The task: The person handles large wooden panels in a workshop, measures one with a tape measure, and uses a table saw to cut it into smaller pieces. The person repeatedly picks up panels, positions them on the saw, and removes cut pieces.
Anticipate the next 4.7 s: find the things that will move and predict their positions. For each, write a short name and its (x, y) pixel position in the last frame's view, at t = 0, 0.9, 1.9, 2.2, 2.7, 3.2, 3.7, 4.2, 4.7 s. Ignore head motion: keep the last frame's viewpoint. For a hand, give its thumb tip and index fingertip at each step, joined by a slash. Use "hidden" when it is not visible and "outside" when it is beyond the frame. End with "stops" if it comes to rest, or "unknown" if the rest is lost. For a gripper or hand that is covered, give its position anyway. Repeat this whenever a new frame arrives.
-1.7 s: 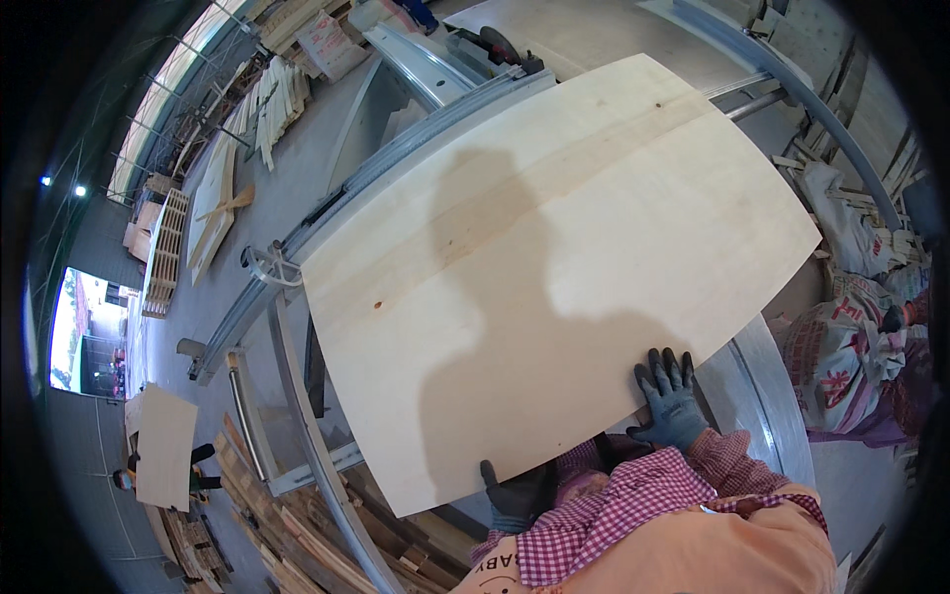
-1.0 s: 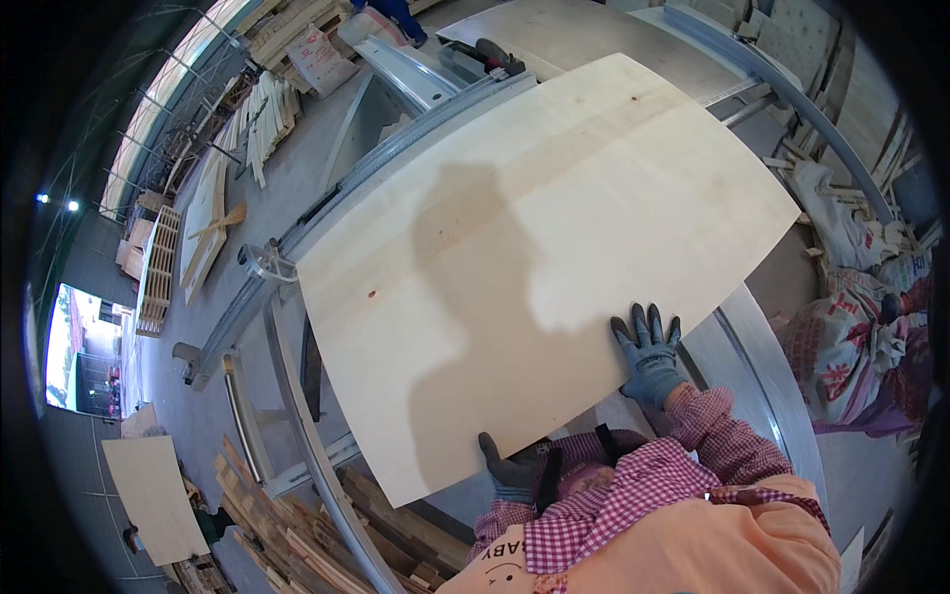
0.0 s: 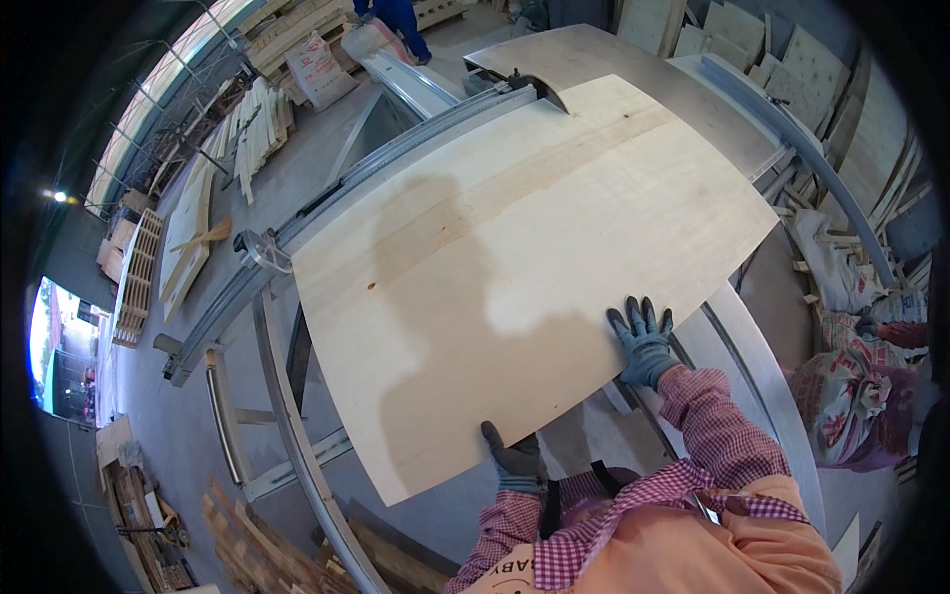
large plywood panel: (520, 272) (515, 292) (521, 316) (527, 313) (546, 302) (515, 305) (488, 337) (451, 477) (491, 446)
metal sliding saw table: (730, 342) (731, 347) (723, 351) (725, 339) (732, 349) (735, 368) (696, 277) stops
left hand: (482, 425)/(498, 409) (485, 423)/(503, 404) (485, 422)/(500, 399) (483, 422)/(501, 399) (479, 421)/(497, 402) (454, 446)/(467, 424) (424, 477)/(434, 462) outside/(410, 574) (400, 539)/(377, 521)

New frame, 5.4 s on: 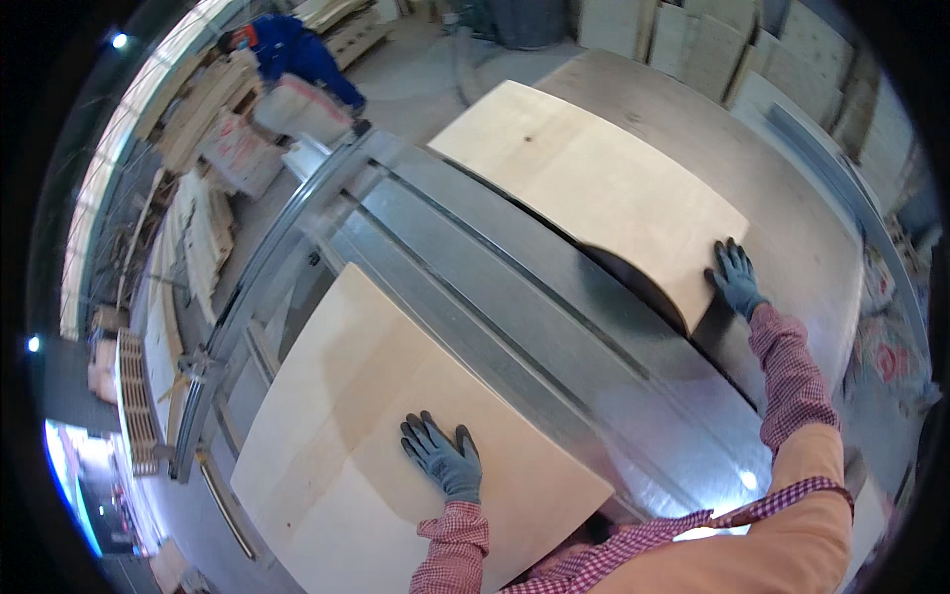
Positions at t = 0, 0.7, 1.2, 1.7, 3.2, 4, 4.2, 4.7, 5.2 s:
large plywood panel: (393, 453) (394, 465) (398, 458) (445, 430) (413, 510) stops
narrow plywood offcut: (601, 186) (592, 168) (595, 176) stops
left hand: (461, 429)/(423, 415) (463, 434)/(426, 418) (453, 432)/(417, 418) (432, 410)/(418, 395) outside unknown
right hand: (712, 275)/(717, 245) (710, 213)/(721, 189) (737, 254)/(734, 241) (773, 568)/(783, 551) unknown

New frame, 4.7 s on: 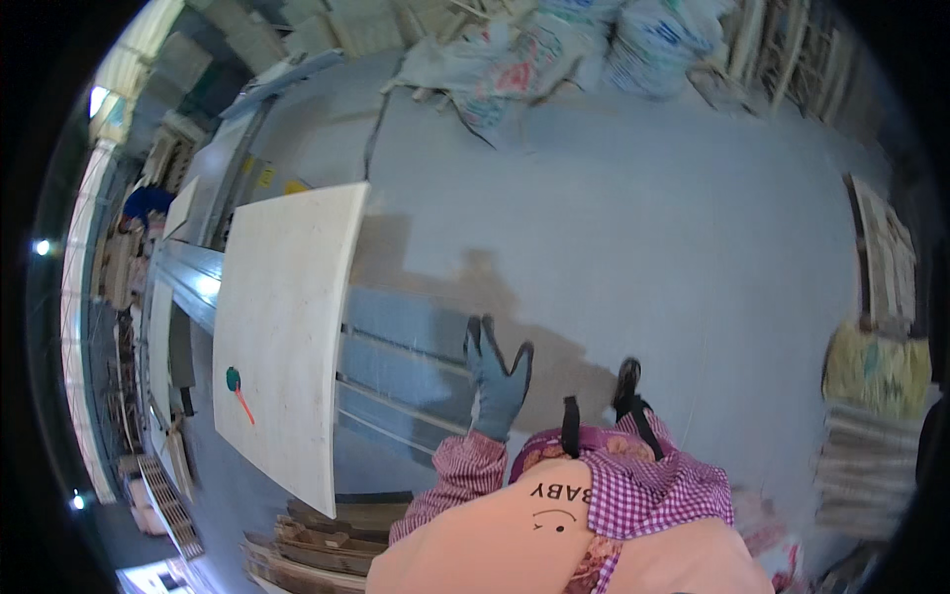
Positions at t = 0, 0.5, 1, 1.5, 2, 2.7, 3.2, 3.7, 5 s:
narrow plywood offcut: (181, 208) (181, 208) (181, 208) (181, 208) (181, 208) (191, 213) (197, 214) (214, 182) outside
left hand: (526, 351)/(486, 322) (457, 260)/(420, 260) (352, 171)/(323, 185) (292, 175)/(281, 196) (229, 182)/(217, 195) (200, 221)/(193, 236) (205, 221)/(200, 230) (195, 206)/(204, 204) (365, 15)/(381, 13)
right hand: (702, 494)/(698, 493) (659, 118)/(653, 117) (611, 153)/(612, 160) (320, 109)/(318, 112) (267, 124)/(266, 126) (208, 185)/(205, 178) (212, 182)/(211, 179) (213, 140)/(222, 144) outside

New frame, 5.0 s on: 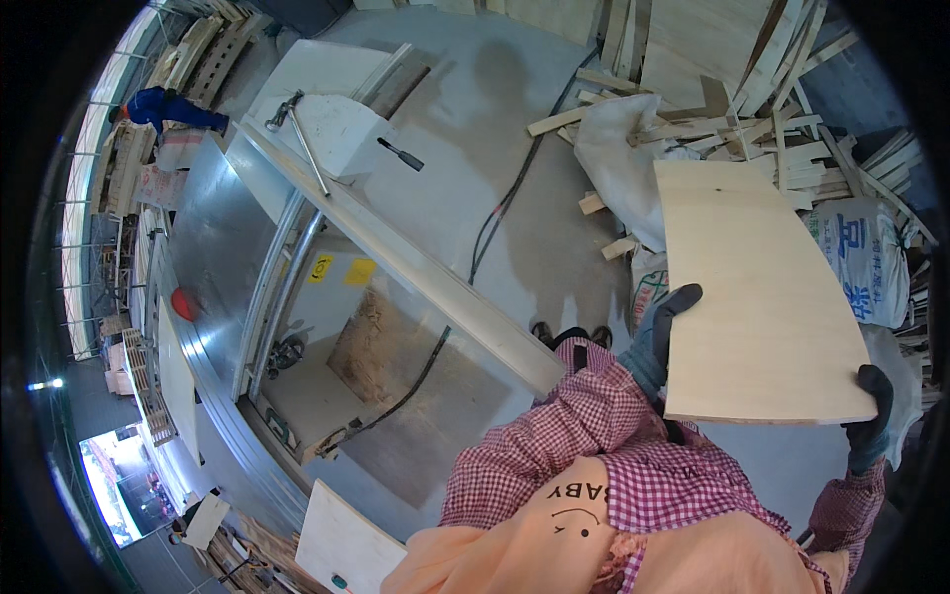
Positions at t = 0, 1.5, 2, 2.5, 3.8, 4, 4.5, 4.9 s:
narrow plywood offcut: (757, 297) (548, 43) outside outside outside (357, 7) stops
left hand: (700, 290)/(721, 284) (379, 245)/(382, 233) (400, 67)/(365, 71) (398, 80)/(360, 86) outside/(447, 10) (466, 3)/(466, 17) (500, 52)/(515, 71) (494, 96)/(499, 114)
right hand: (870, 397)/(870, 373) outside outside outside outside outside (384, 23)/(376, 29) (341, 67)/(333, 78)

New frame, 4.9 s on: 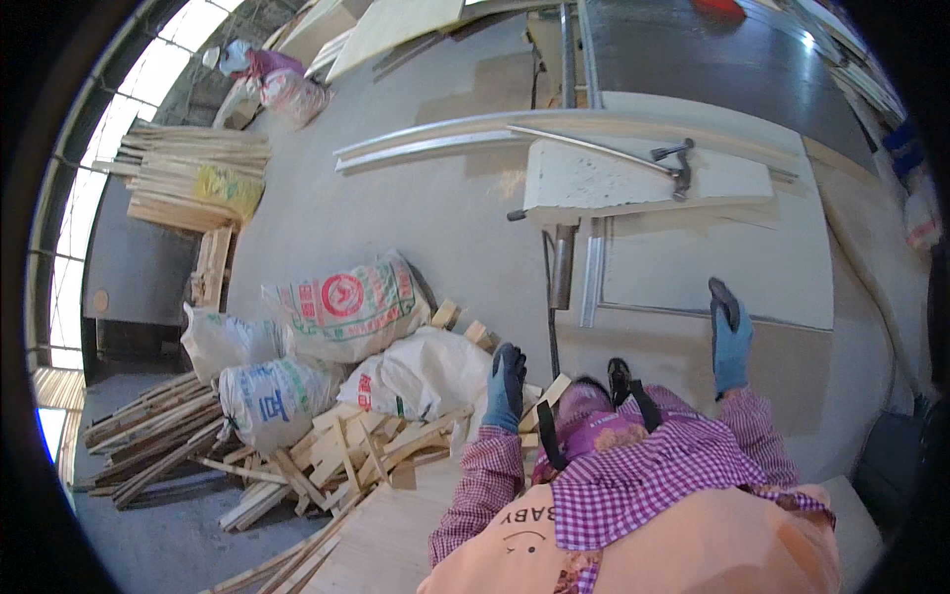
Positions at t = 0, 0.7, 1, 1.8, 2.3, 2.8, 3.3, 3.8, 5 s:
saw rip fence with white block: (616, 166) (617, 194) (602, 189) (601, 183) (602, 180) (613, 166) (599, 164) (603, 161) (608, 115)
left hand: (505, 354)/(507, 344) (512, 229)/(538, 226) (510, 215)/(534, 213) (533, 201)/(553, 213) (533, 193)/(554, 206) (459, 146)/(467, 127) (442, 142)/(449, 146) (433, 154)/(441, 147) (538, 142)/(565, 151)
right hand: (717, 308)/(718, 288) (641, 200)/(675, 210) (630, 212)/(659, 208) (625, 201)/(653, 212) (620, 199)/(647, 205) (625, 196)/(649, 196) (617, 196)/(640, 191) (625, 185)/(644, 183) (618, 112)/(633, 111)

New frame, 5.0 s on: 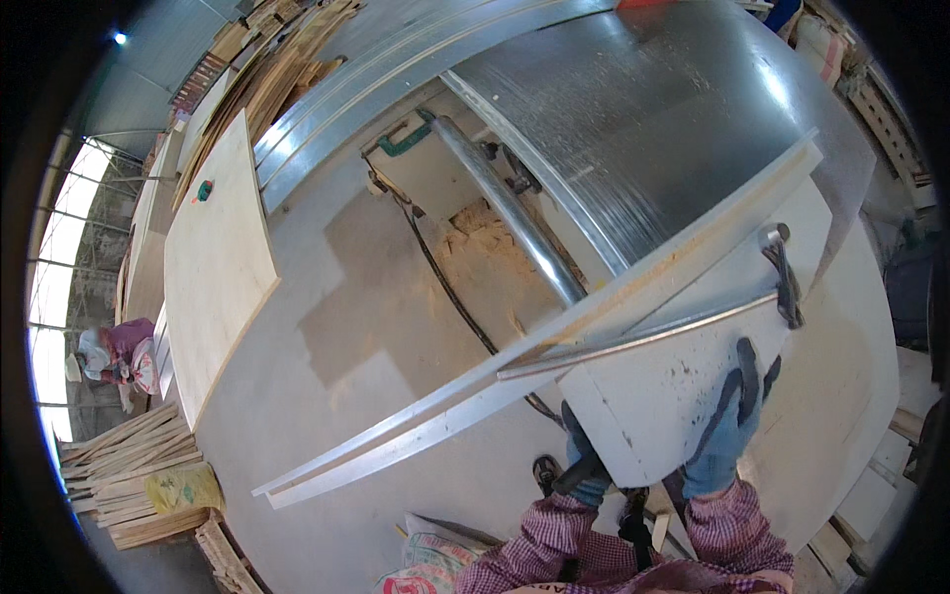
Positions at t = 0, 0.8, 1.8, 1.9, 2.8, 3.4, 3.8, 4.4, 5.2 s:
saw rip fence with white block: (675, 342) (537, 158) (593, 206) (593, 215) (594, 224) (589, 202) (583, 198) (585, 192) (561, 139)
metal sliding saw table: (371, 74) (371, 74) (371, 74) (392, 55) (384, 10) stops
left hand: (568, 408)/(602, 389) (500, 254)/(525, 248) (446, 122)/(467, 92) (432, 111)/(449, 76) (451, 117)/(463, 87) (475, 141)/(513, 119) (419, 152)/(444, 124) (449, 143)/(476, 111) (391, 218)/(396, 173)
right hand: (736, 379)/(739, 347) (617, 181)/(619, 156) (640, 240)/(644, 208) (643, 252)/(650, 221) (646, 255)/(656, 230) (634, 244)/(645, 218) (631, 240)/(645, 214) (635, 233)/(640, 209) (615, 206)/(623, 185)

